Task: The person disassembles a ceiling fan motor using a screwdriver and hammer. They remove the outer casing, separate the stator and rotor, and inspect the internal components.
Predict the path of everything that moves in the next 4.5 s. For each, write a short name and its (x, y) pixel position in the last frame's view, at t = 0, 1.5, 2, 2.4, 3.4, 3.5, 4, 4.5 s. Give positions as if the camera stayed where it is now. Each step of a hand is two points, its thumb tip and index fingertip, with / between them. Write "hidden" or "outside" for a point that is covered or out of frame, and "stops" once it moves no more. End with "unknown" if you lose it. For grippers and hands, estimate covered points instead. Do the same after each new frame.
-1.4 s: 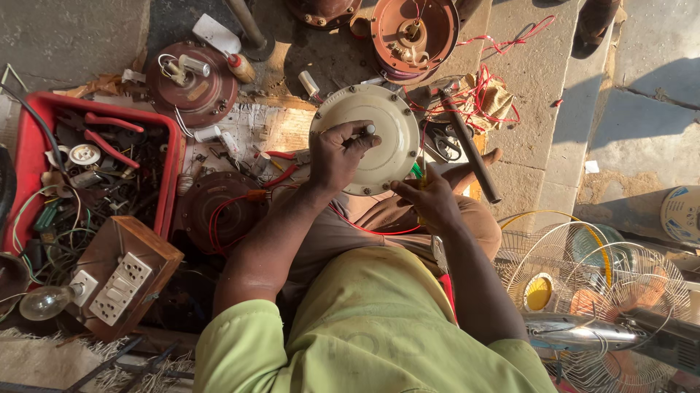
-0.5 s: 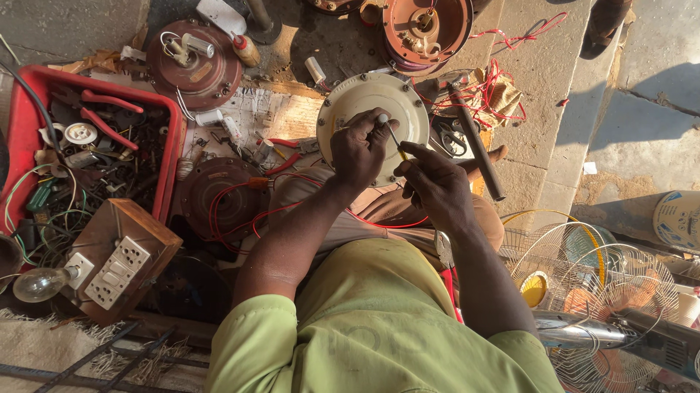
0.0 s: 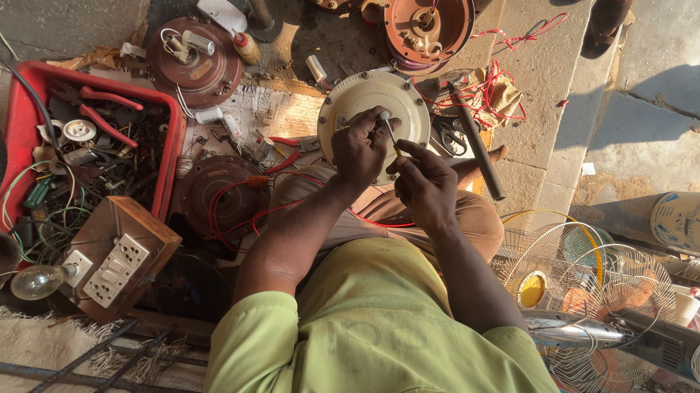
small yellow screwdriver: (397, 150) (402, 143) (411, 144) (409, 145) (392, 132) (399, 127) (406, 151) (396, 145)
left hand: (388, 119)/(389, 114) (386, 119)/(383, 106) (392, 123)/(385, 110) (392, 125)/(387, 111) (388, 127)/(386, 114) (394, 128)/(390, 116) (400, 127)/(389, 116) (389, 122)/(389, 116)
right hand: (403, 160)/(399, 143) (405, 157)/(403, 142) (418, 160)/(413, 145) (417, 160)/(412, 146) (396, 148)/(395, 130) (400, 143)/(403, 124) (410, 165)/(408, 150) (400, 155)/(398, 145)

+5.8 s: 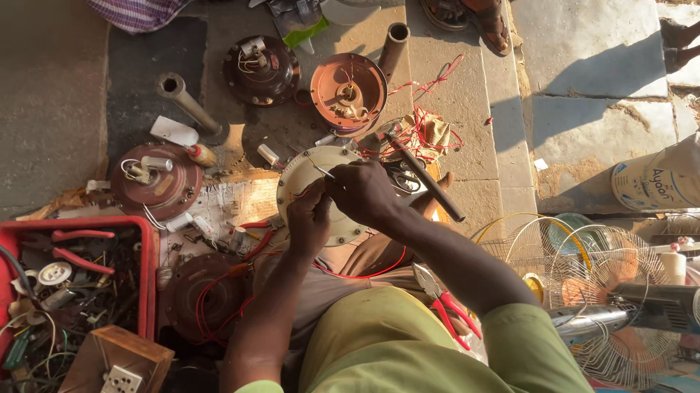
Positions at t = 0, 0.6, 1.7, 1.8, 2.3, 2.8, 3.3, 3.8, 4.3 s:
small yellow screwdriver: (326, 174) (297, 152) (385, 206) (389, 196) (361, 180) (353, 157) (354, 148) (363, 138) (363, 138)
long green-handled screwdriver: hidden hidden hidden hidden hidden hidden (382, 217) (362, 202) (373, 190)
left hand: (331, 193)/(333, 180) (336, 191)/(338, 186) (238, 220)/(237, 217) (243, 213)/(239, 211) (319, 229)/(308, 215) (310, 217)/(302, 199) (273, 246)/(269, 236) (323, 214)/(312, 191) (328, 198)/(327, 190)
right hand: (329, 183)/(337, 181) (320, 180)/(327, 172) (425, 225)/(427, 219) (428, 223)/(430, 221) (406, 203)/(401, 196) (380, 190)/(379, 185) (356, 176)/(361, 163) (375, 202)/(379, 200) (391, 203)/(393, 194)

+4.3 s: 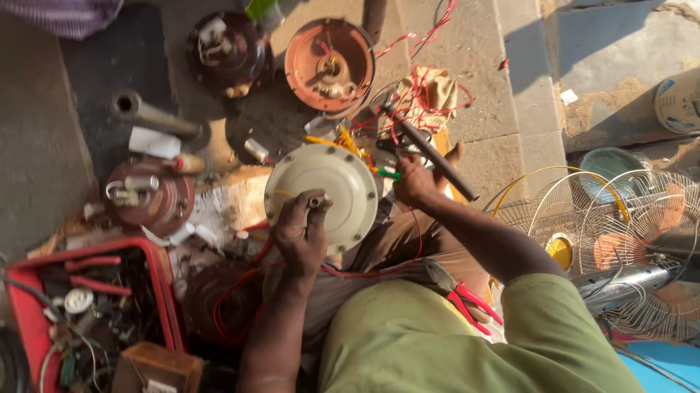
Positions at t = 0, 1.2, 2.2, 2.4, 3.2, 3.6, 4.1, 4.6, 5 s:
cream ceiling fan motor: (322, 200) (306, 198) (304, 201) (303, 201) (301, 200) (300, 193) (301, 203) (303, 206) (298, 202)
long green-handled screwdriver: (377, 170) (555, 147) (308, 242) (358, 191) (391, 182) (360, 237) (368, 253) (335, 210) (361, 148)
left hand: (323, 202)/(320, 193) (323, 192)/(318, 183) (324, 188)/(318, 182) (323, 189)/(317, 183) (320, 188)/(314, 183) (317, 187)/(314, 181) (310, 189)/(310, 186) stops
right hand: (399, 181)/(400, 170) (632, 112)/(610, 121) (364, 220)/(356, 187) (416, 179)/(411, 154) (501, 192)/(470, 185) (457, 245)/(442, 249) (376, 154)/(369, 171) (353, 138)/(351, 126) (369, 166)/(366, 136)

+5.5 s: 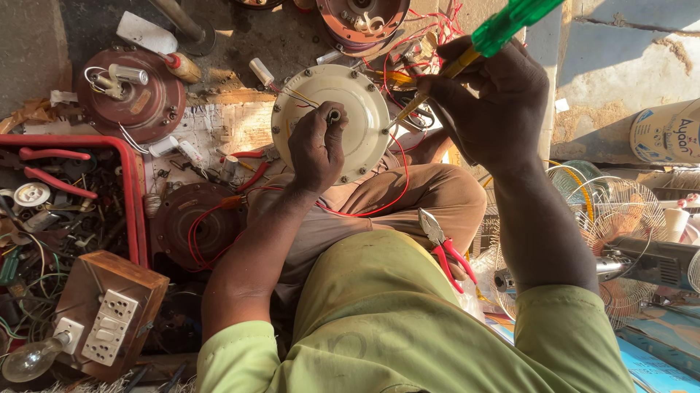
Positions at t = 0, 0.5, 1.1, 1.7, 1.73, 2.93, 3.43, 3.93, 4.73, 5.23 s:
cream ceiling fan motor: (331, 124) (333, 124) (336, 126) (336, 136) (336, 136) (344, 144) (343, 142) stops
long green-handled screwdriver: (472, 52) (470, 43) (469, 50) (348, 9) (338, 12) (352, 9) hidden hidden outside outside
left hand: (343, 118)/(341, 110) (344, 118)/(340, 110) (347, 120)/(343, 109) (331, 80)/(318, 35) (334, 76)/(328, 40) (376, 128)/(313, 100) (368, 142)/(329, 104) (342, 110)/(313, 55) (331, 53)/(335, 19) (339, 47)/(321, 13)
right hand: (426, 81)/(446, 38) (434, 84)/(448, 32) (435, 79)/(444, 38) outside outside outside unknown

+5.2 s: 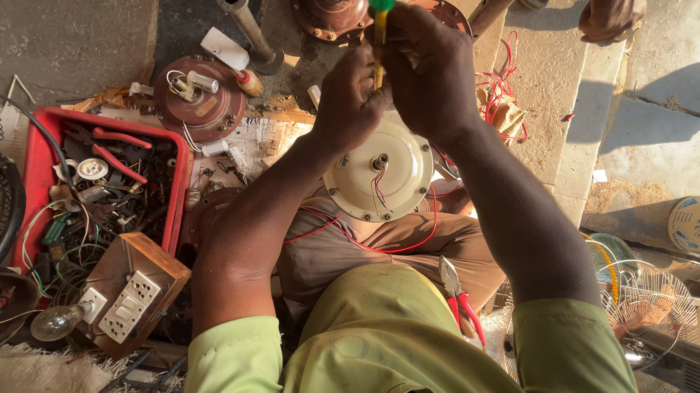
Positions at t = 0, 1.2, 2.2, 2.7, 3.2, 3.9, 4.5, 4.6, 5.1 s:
cream ceiling fan motor: (378, 166) (378, 166) (362, 154) (349, 170) (343, 172) (343, 172) (343, 172) (343, 172) (370, 161)
long green-handled screwdriver: (380, 35) (357, 117) (322, 167) (254, 200) (333, 150) (336, 124) (320, 146) (319, 149) (330, 163)
left hand: (393, 88)/(384, 57) (333, 169)/(337, 147) (372, 166)/(328, 135) (367, 170)/(325, 141) (338, 189)/(339, 163) (336, 173)/(342, 158) (333, 161)/(332, 143) (344, 140)/(325, 114) (390, 152)/(374, 96)
right hand: (377, 48)/(374, 23) (368, 128)/(371, 69) (346, 139)/(367, 132) (262, 184)/(271, 181) (336, 104)/(335, 131) (366, 106)/(385, 122) (359, 110)/(391, 123) (354, 117)/(387, 132) (347, 121)/(391, 146)

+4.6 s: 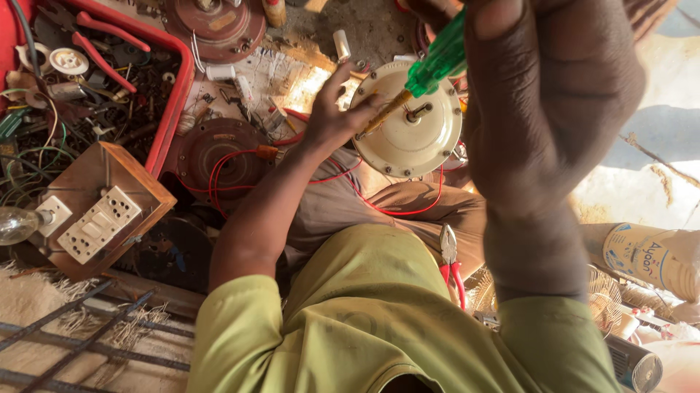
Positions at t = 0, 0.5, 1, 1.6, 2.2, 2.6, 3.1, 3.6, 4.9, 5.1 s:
cream ceiling fan motor: (407, 119) (409, 124) (405, 131) (430, 128) (463, 124) (477, 121) (492, 126) (468, 118) stops
long green-handled screwdriver: (418, 83) (435, 101) (401, 111) (458, 127) (466, 126) (501, 98) (446, 89) (414, 84) (515, 58) (525, 168)
left hand: (379, 97)/(361, 64) (411, 123)/(413, 58) (433, 140)/(425, 73) (430, 132)/(427, 76) (445, 131)/(441, 81) (444, 114)/(434, 75) (413, 108)/(396, 93) (397, 118)/(390, 94) (353, 138)/(348, 129) (339, 107)/(337, 107)
right hand: (481, 53)/(505, 81) (479, 54)/(516, 95) (448, 58)/(505, 104) (411, 159)/(428, 114) (444, 89)/(420, 54) (460, 111)/(440, 95) (589, 22)/(488, 45) (380, 131)/(409, 77) (470, 117)/(479, 80) (529, 222)/(518, 195)

